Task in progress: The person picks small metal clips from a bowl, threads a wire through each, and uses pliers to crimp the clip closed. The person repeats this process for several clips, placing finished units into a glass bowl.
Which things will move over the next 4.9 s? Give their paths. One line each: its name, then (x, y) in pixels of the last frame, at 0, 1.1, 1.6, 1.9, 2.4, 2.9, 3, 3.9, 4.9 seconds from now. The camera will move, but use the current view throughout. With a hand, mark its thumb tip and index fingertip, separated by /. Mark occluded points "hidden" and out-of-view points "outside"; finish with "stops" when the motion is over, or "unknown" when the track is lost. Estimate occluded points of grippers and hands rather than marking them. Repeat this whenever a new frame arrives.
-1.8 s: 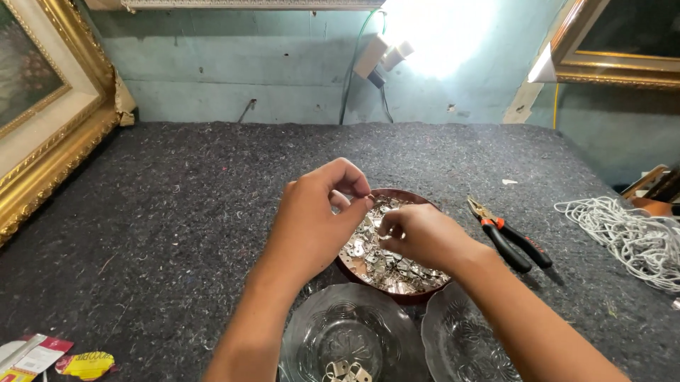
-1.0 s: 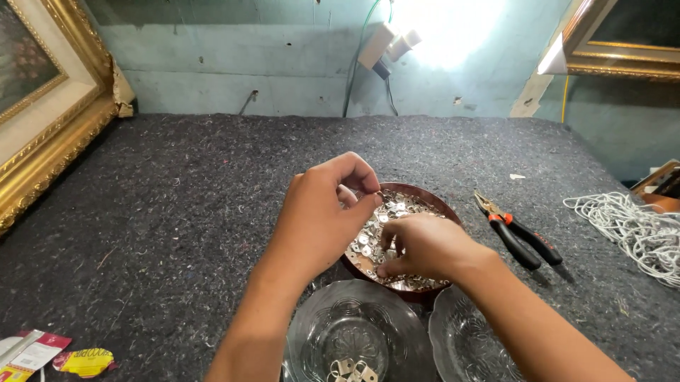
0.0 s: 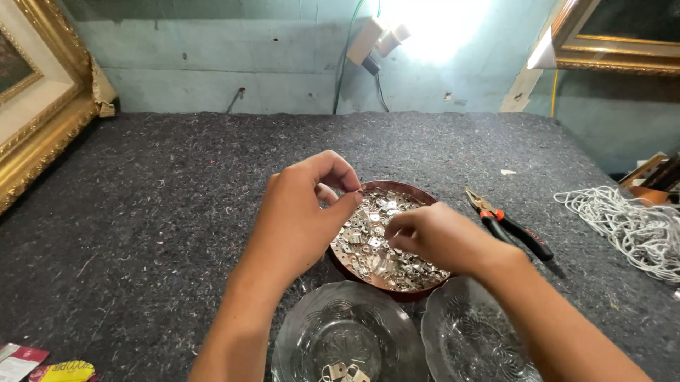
small flat metal clip: (361, 191) (361, 189) (359, 189) (367, 182) (414, 200) (417, 194) (420, 197) (423, 201) (426, 215)
small wire ring: hidden hidden hidden (436, 207) (431, 203) (442, 193) (432, 199) (415, 203) (427, 216)
left hand: (353, 200)/(357, 193) (351, 197)/(354, 192) (349, 198)/(354, 191) (362, 188)/(363, 184) (394, 197)/(397, 200) (394, 194)/(397, 197) (397, 193)/(400, 200) (404, 205)/(407, 207) (419, 224)/(422, 219)
right hand: (392, 245)/(387, 236) (434, 251)/(430, 248) (428, 255)/(433, 250) (437, 214)/(430, 199) (434, 207)/(429, 197) (446, 201)/(447, 189) (440, 207)/(435, 187) (455, 189)/(436, 208) (434, 196)/(417, 213)

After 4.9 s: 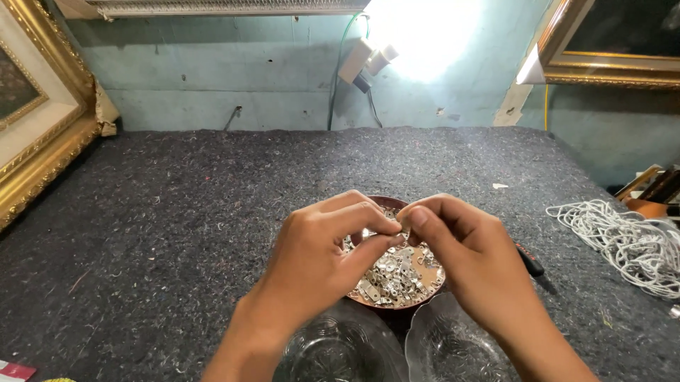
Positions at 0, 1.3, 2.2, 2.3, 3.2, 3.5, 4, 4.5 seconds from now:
small flat metal clip: (403, 229) (395, 227) (393, 218) (393, 219) (393, 233) (391, 247) (390, 222) (387, 226)
small wire ring: (406, 230) (399, 217) hidden hidden hidden hidden hidden hidden
left hand: (394, 239)/(395, 234) (396, 245)/(391, 222) (389, 222)/(381, 225) (386, 219)/(382, 226) (391, 227)/(393, 234) (398, 235)/(385, 255) (386, 215)/(390, 223) (382, 223)/(385, 234)
right hand: (412, 211)/(397, 227) (401, 235)/(401, 229) (399, 236)/(402, 238) (398, 235)/(401, 240) (390, 250)/(400, 239) (392, 264)/(396, 248) (399, 240)/(400, 233) (391, 237)/(396, 246)

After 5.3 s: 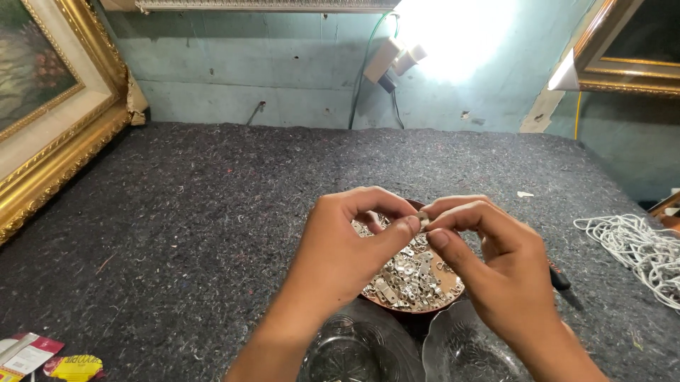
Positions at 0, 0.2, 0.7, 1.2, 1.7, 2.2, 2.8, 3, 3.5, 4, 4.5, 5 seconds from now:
black and orange pliers: (559, 278) (559, 278) (559, 278) (559, 278) (559, 278) (559, 278) (559, 278) (559, 278) (515, 241) (528, 225) (456, 194) (413, 214)
small flat metal clip: (423, 221) (428, 222) (439, 213) (442, 219) (435, 218) (431, 216) (430, 221) (426, 216) (364, 180) (347, 182) (360, 189) (344, 186)
left hand: (418, 221)/(423, 222) (421, 224)/(426, 226) (439, 225)/(437, 218) (440, 229)/(442, 224) (433, 222)/(436, 227) (428, 219)/(432, 226) (422, 217)/(428, 235) (420, 211)/(423, 229) (361, 189)/(363, 188) (345, 189)/(343, 192) (353, 188)/(360, 186) (336, 177)/(345, 187)
right hand: (431, 234)/(431, 234) (437, 229)/(440, 236) (452, 221)/(458, 229) (451, 225)/(470, 236) (447, 224)/(491, 236) (441, 222)/(483, 231) (431, 234)/(472, 231) (429, 232)/(472, 235) (499, 232)/(513, 234) (533, 219)/(536, 243) (478, 205)/(447, 211) (431, 233)/(405, 223)

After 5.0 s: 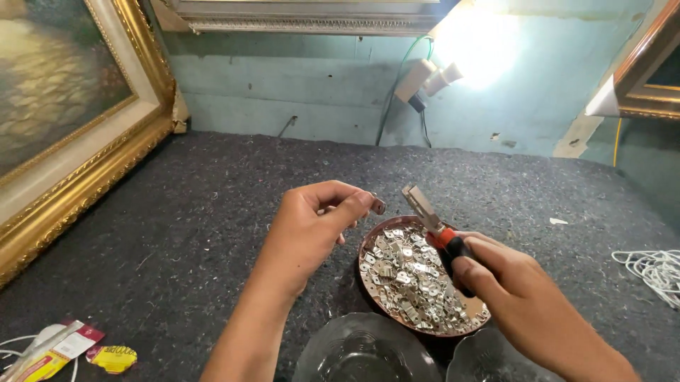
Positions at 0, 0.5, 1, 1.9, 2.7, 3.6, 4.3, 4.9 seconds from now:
black and orange pliers: (443, 238) (427, 255) (424, 258) (425, 260) (427, 255) (430, 258) (519, 240) (529, 270)
small flat metal clip: (377, 206) (376, 208) (375, 212) (382, 216) (380, 214) (378, 210) (395, 244) (410, 328)
left hand: (369, 197)/(377, 206) (372, 198)/(363, 219) (372, 202)/(361, 222) (376, 203)/(367, 223) (375, 199)/(366, 221) (373, 197)/(364, 217) (399, 225)/(399, 244) (415, 326)/(420, 324)
right hand: (461, 257)/(433, 245) (438, 272)/(451, 298) (434, 274)/(443, 296) (430, 277)/(432, 283) (432, 272)/(453, 296) (439, 272)/(441, 284) (522, 247)/(554, 283) (517, 282)/(542, 291)

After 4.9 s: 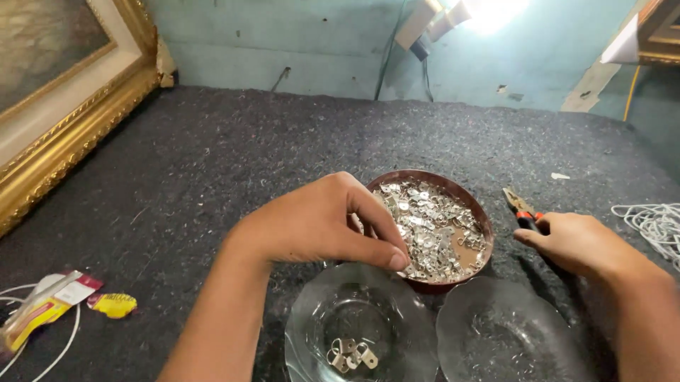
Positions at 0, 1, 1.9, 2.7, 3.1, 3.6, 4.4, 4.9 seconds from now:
black and orange pliers: (527, 218) (543, 216) stops
small flat metal clip: (403, 272) (354, 326) stops
small flat metal clip: hidden hidden (446, 202) (412, 163) (406, 156) (410, 157) stops
left hand: (406, 263)/(411, 263) (417, 193)/(413, 205) (442, 203)/(433, 209) (393, 173)/(397, 171) (396, 165)/(394, 168) (398, 164)/(400, 168) stops
right hand: (513, 233)/(538, 242) (454, 251)/(442, 233) (453, 212)/(443, 188) (430, 204)/(421, 196) (423, 206)/(422, 207) (459, 218)/(445, 224) (415, 208)/(409, 209) (428, 222)/(423, 229)

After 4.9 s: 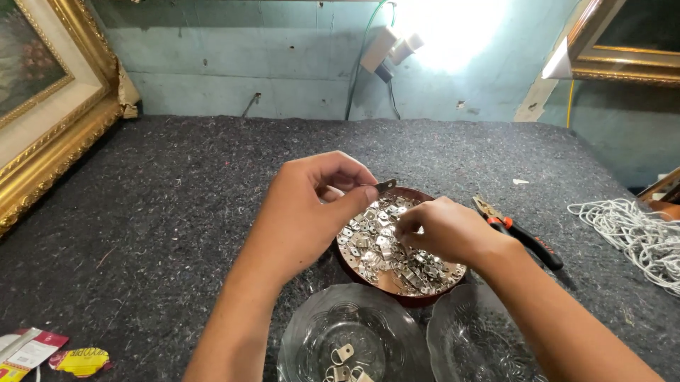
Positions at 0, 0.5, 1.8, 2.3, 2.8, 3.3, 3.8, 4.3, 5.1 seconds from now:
small flat metal clip: (385, 186) (384, 188) (383, 186) (384, 187) (383, 186) (384, 189) (385, 187) (395, 188) (426, 201)
small wire ring: hidden hidden hidden hidden hidden hidden hidden (438, 208) (448, 198)
left hand: (375, 192)/(377, 196) (372, 193)/(378, 197) (372, 193)/(377, 197) (371, 195)/(377, 198) (373, 193)/(375, 197) (373, 195)/(378, 197) (374, 195)/(379, 197) (381, 198)/(383, 193) (412, 207)/(414, 207)
right hand: (406, 238)/(402, 245) (400, 272)/(403, 274) (402, 263)/(395, 264) (407, 276)/(396, 271) (403, 270)/(394, 263) (402, 275)/(398, 269) (397, 276)/(395, 272) (439, 215)/(442, 217) (457, 201)/(451, 199)

